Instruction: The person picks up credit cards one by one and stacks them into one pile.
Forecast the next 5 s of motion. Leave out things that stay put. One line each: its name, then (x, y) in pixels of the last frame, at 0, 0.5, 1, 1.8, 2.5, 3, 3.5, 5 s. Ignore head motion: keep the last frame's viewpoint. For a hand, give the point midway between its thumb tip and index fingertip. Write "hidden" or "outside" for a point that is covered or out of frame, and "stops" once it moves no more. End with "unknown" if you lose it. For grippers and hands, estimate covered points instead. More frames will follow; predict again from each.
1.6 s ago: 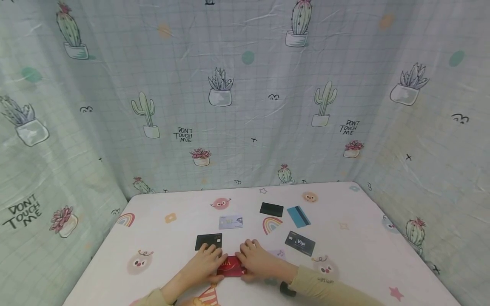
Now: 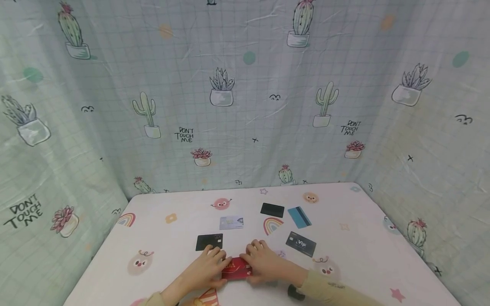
red VIP card: (237, 269) (238, 268) (242, 269) (250, 269) (257, 268) (260, 267) (265, 266) (273, 260)
left hand: (228, 271) (230, 271) (233, 273) (240, 276) (247, 275) (250, 274) (255, 271) (263, 264)
right hand: (241, 269) (244, 268) (247, 270) (256, 271) (264, 270) (267, 269) (273, 267) (281, 261)

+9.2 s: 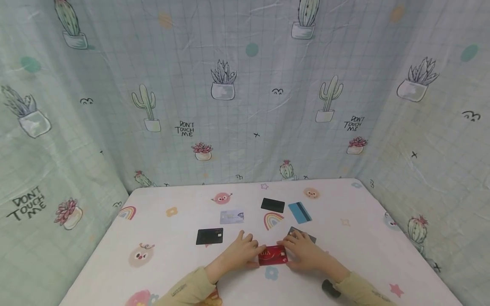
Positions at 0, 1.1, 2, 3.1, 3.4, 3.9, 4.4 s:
left hand: (262, 258) (249, 261) (232, 255) (211, 244) (208, 241) (201, 238) (198, 240)
right hand: (280, 255) (279, 254) (263, 251) (242, 247) (237, 246) (229, 243) (223, 243)

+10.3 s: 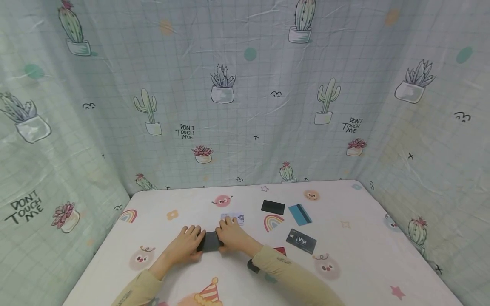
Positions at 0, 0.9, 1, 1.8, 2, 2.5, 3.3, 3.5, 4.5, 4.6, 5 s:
black card with chip: (211, 241) (213, 243) (213, 243) (216, 246) (217, 247) (220, 249) (224, 251) (226, 251) (239, 256) (240, 257) (243, 259)
left hand: (201, 243) (206, 245) (206, 245) (206, 249) (207, 250) (210, 251) (215, 254) (216, 254) (227, 261) (228, 262) (233, 263)
right hand: (218, 242) (220, 243) (220, 243) (222, 246) (223, 247) (226, 249) (230, 251) (232, 252) (244, 257) (245, 257) (249, 259)

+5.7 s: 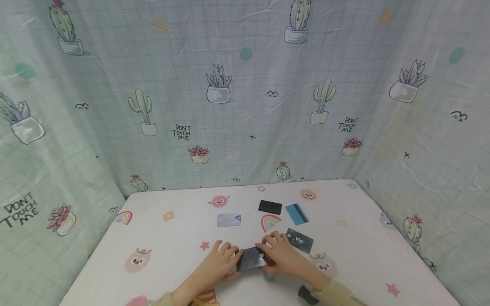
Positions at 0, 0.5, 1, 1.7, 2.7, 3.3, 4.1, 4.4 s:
black card with chip: (252, 258) (258, 258) (264, 258) (269, 258) stops
left hand: (240, 264) (247, 261) (253, 262) (258, 263) stops
right hand: (257, 257) (266, 257) (273, 258) (278, 257) stops

